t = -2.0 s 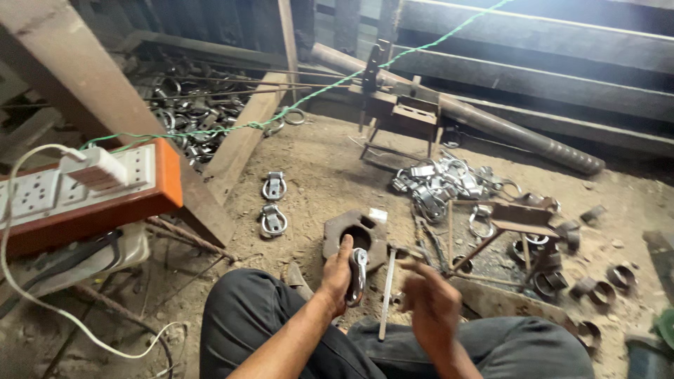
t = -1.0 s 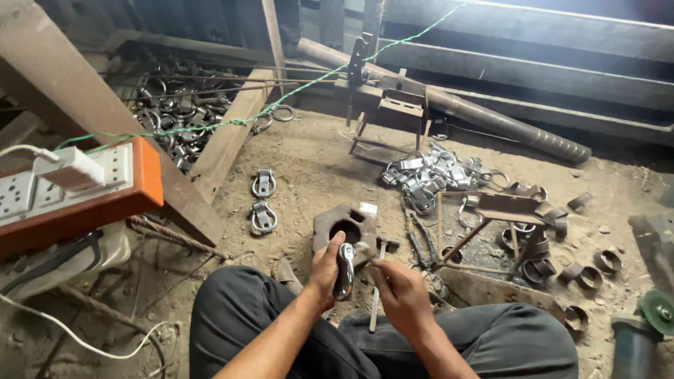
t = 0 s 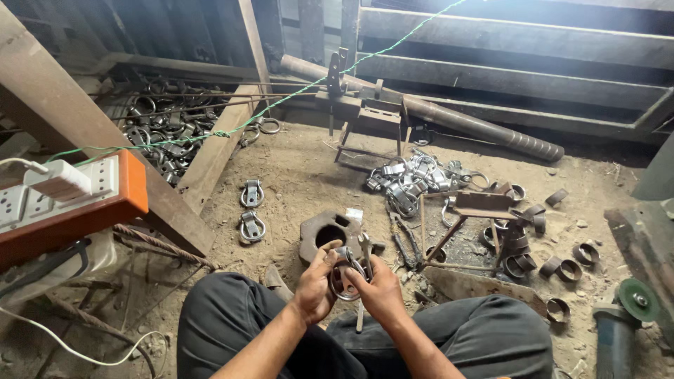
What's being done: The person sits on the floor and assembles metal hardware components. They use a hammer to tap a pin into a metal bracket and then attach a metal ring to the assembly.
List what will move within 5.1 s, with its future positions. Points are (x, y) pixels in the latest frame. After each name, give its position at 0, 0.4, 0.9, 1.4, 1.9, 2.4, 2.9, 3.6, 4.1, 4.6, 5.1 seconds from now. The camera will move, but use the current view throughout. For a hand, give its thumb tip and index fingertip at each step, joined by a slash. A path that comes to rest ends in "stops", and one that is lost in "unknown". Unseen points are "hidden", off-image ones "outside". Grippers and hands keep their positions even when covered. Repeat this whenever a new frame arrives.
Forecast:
U-shaped steel shackle ring: (347, 281) (352, 273) (362, 271) (359, 276) (379, 263) (371, 272) (353, 281) (338, 285) (337, 283) (335, 285) (342, 290)
folded steel bracket with hole: (343, 260) (347, 253) (358, 255) (359, 257) (383, 247) (372, 254) (351, 259) (332, 259) (327, 252) (331, 253) (351, 246)
small steel wrench: (366, 256) (367, 254) (378, 251) (376, 250) (404, 246) (389, 254) (360, 259) (342, 268) (344, 264) (342, 265) (360, 261)
steel bolt pin: hidden (328, 246) (340, 249) (345, 250) (338, 245) (342, 260) hidden hidden hidden hidden hidden
left hand: (330, 251)/(340, 244) (331, 250)/(341, 243) (344, 251)/(346, 250) (345, 251)/(350, 250) (325, 243)/(332, 251) (346, 258)/(349, 259) (351, 260)/(359, 260) (319, 240)/(336, 256) (309, 236)/(330, 250) (314, 239)/(336, 255) (353, 264)/(356, 258)
right hand: (348, 271)/(355, 266) (358, 271)/(357, 265) (367, 260)/(366, 263) (364, 259)/(361, 260) (390, 246)/(386, 247) (378, 254)/(376, 257) (357, 265)/(355, 264) (342, 280)/(341, 280) (341, 278)/(342, 273) (333, 289)/(344, 271) (353, 272)/(354, 266)

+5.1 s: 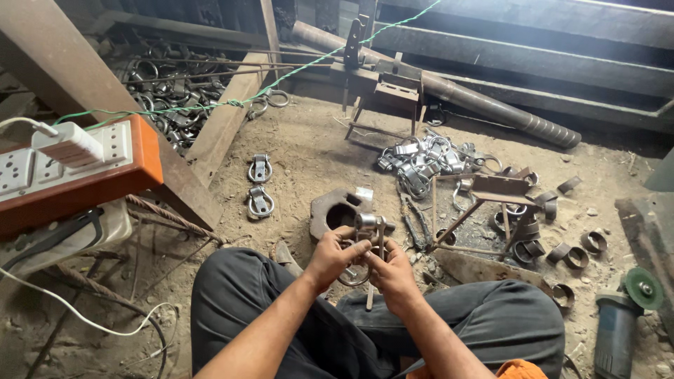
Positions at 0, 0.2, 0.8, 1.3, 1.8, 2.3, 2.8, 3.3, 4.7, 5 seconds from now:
U-shaped steel shackle ring: (355, 268) (355, 267) (357, 256) (337, 243) (342, 243) (338, 239) (339, 239) stops
folded steel bracket with hole: (365, 225) (367, 227) (361, 230) (345, 231) (351, 237) (346, 234) stops
metal-handled hammer: (373, 271) (373, 271) (373, 271) (373, 271) (374, 256) (391, 228) (370, 247) (378, 241) (384, 253) (369, 251)
small steel wrench: (381, 240) (380, 240) (374, 245) (368, 263) (383, 258) (397, 254) stops
left hand: (368, 243)/(370, 238) (369, 242)/(367, 244) (360, 242)/(356, 244) (345, 239)/(341, 238) (345, 245)/(338, 241) (342, 244)/(335, 238) (342, 243)/(338, 236) (342, 240)/(337, 239) (343, 240)/(350, 246) (353, 234)/(354, 251)
right hand: (365, 251)/(366, 245) (365, 252)/(366, 243) (364, 255)/(361, 253) (369, 262)/(380, 250) (368, 274)/(380, 250) (398, 255)/(392, 252) (385, 281)/(379, 289) (392, 276)/(387, 288) (383, 275)/(385, 294) (380, 279)/(375, 293)

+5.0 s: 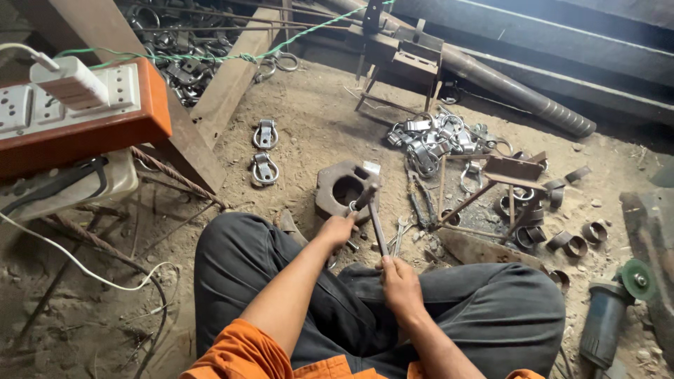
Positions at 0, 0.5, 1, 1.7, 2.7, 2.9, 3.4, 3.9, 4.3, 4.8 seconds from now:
U-shaped steel shackle ring: (349, 215) (350, 214) (348, 213) (345, 215) (372, 241) (381, 236) (390, 226) (371, 195) (369, 186) (366, 185)
folded steel bracket with hole: (353, 207) (354, 207) (352, 206) (349, 207) (364, 189) (347, 201) (346, 243) (339, 252) stops
metal-handled hammer: (378, 228) (383, 226) (390, 220) (379, 229) (376, 249) stops
left hand: (358, 211)/(357, 229) (357, 212)/(351, 226) (354, 212)/(350, 227) (351, 212)/(345, 226) (358, 178)/(369, 200) (351, 183)/(361, 201) (350, 226)/(346, 223) (358, 183)/(367, 194) (354, 175)/(365, 184) (351, 173)/(362, 180)
right hand: (386, 257)/(378, 271) (389, 256)/(380, 265) (393, 250)/(383, 259) (385, 257)/(376, 266) (384, 238)/(378, 244) (395, 233)/(389, 236) (407, 228)/(397, 230) (383, 236)/(382, 227) (360, 250)/(374, 231) (360, 250)/(372, 231)

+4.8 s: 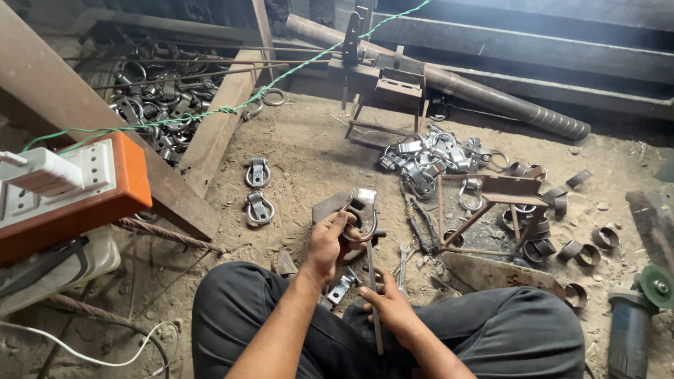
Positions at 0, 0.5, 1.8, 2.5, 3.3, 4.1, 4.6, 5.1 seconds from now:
U-shaped steel shackle ring: (359, 223) (358, 222) (356, 225) (361, 229) (360, 225) (355, 226) (353, 228) (344, 234)
metal-handled hammer: (374, 290) (381, 267) (426, 219) (407, 248) (411, 267) (418, 225) (425, 243) (425, 282)
left hand: (341, 212)/(355, 218) (342, 211)/(355, 219) (353, 226)/(349, 227) (357, 220)/(362, 220) (350, 224)/(351, 226) (348, 225)/(346, 228) (351, 230)/(346, 231) (338, 228)/(343, 231)
right hand: (361, 290)/(372, 267) (379, 278)/(382, 269) (420, 249)/(410, 243) (387, 255)/(407, 235) (410, 251)/(405, 251) (421, 255)/(406, 261) (421, 241)/(414, 255) (420, 263)/(420, 279)

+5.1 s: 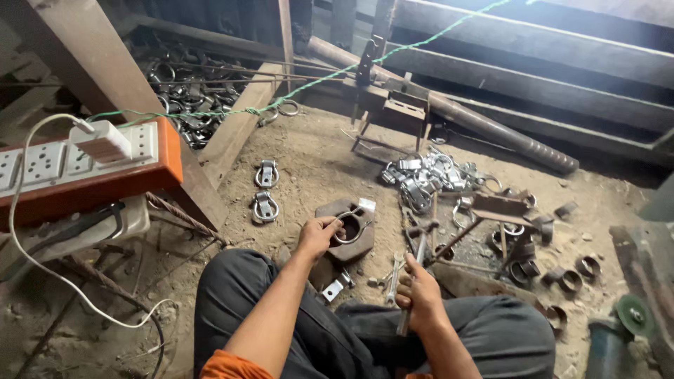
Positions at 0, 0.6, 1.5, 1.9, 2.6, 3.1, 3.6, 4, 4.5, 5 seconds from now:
U-shaped steel shackle ring: (345, 227) (356, 235) (355, 230) (363, 245) (407, 238) (386, 267) (376, 265) (375, 261) (374, 258) (362, 243)
folded steel bracket with hole: (335, 287) (335, 287) (335, 287) (335, 287) (348, 274) (352, 257) (350, 236) (357, 233) (362, 219) (349, 199)
metal-handled hammer: (415, 272) (424, 233) (406, 249) (408, 259) hidden hidden (437, 282) stops
left hand: (341, 221)/(344, 224) (349, 238)/(348, 235) (346, 228)/(350, 227) (353, 237)/(357, 242) (335, 285)/(334, 277) (346, 241)/(344, 239) (340, 215)/(342, 213) (345, 211)/(349, 208) (361, 217)/(370, 231) (350, 200)/(355, 221)
right hand: (411, 256)/(411, 270) (419, 262)/(404, 272) (401, 260)/(409, 258) (396, 242)/(397, 241) (419, 226)/(412, 225) (378, 255)/(378, 243) (369, 258)/(370, 242) (370, 252)/(372, 237) (373, 243)/(376, 232) (383, 236)/(379, 235)

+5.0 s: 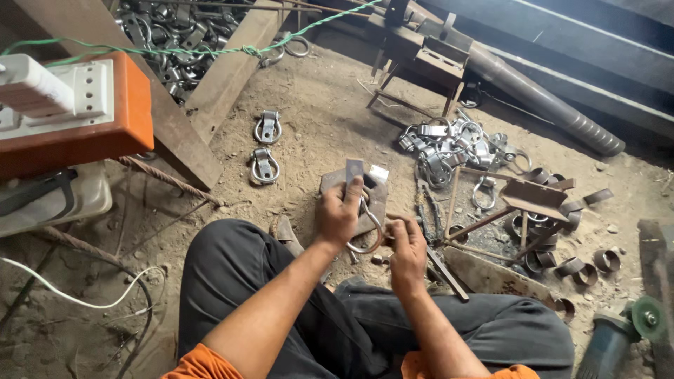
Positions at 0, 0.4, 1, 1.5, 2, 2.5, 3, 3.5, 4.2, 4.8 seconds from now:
U-shaped steel shackle ring: (365, 232) (365, 229) (358, 232) (360, 267) (359, 268) (364, 268) (369, 262) stops
folded steel bracket with hole: (355, 179) (357, 169) (350, 171) (369, 207) (371, 213) (362, 209) (362, 205) (362, 208) stops
left hand: (356, 180)/(359, 205) (361, 174)/(366, 194) (358, 177)/(362, 195) (375, 215)/(374, 231) (376, 224)/(375, 238) (373, 216)/(374, 228) (370, 211)/(373, 227) (377, 217)/(373, 230) (373, 216)/(368, 231) (374, 218)/(376, 229)
right hand: (390, 224)/(384, 221) (357, 269)/(358, 253) (364, 249)/(369, 244) (400, 260)/(404, 253) (397, 260)/(396, 252) (401, 253)/(397, 243) (401, 251)/(398, 244) (382, 266)/(387, 253) (393, 259)/(394, 246) (397, 257)/(397, 245)

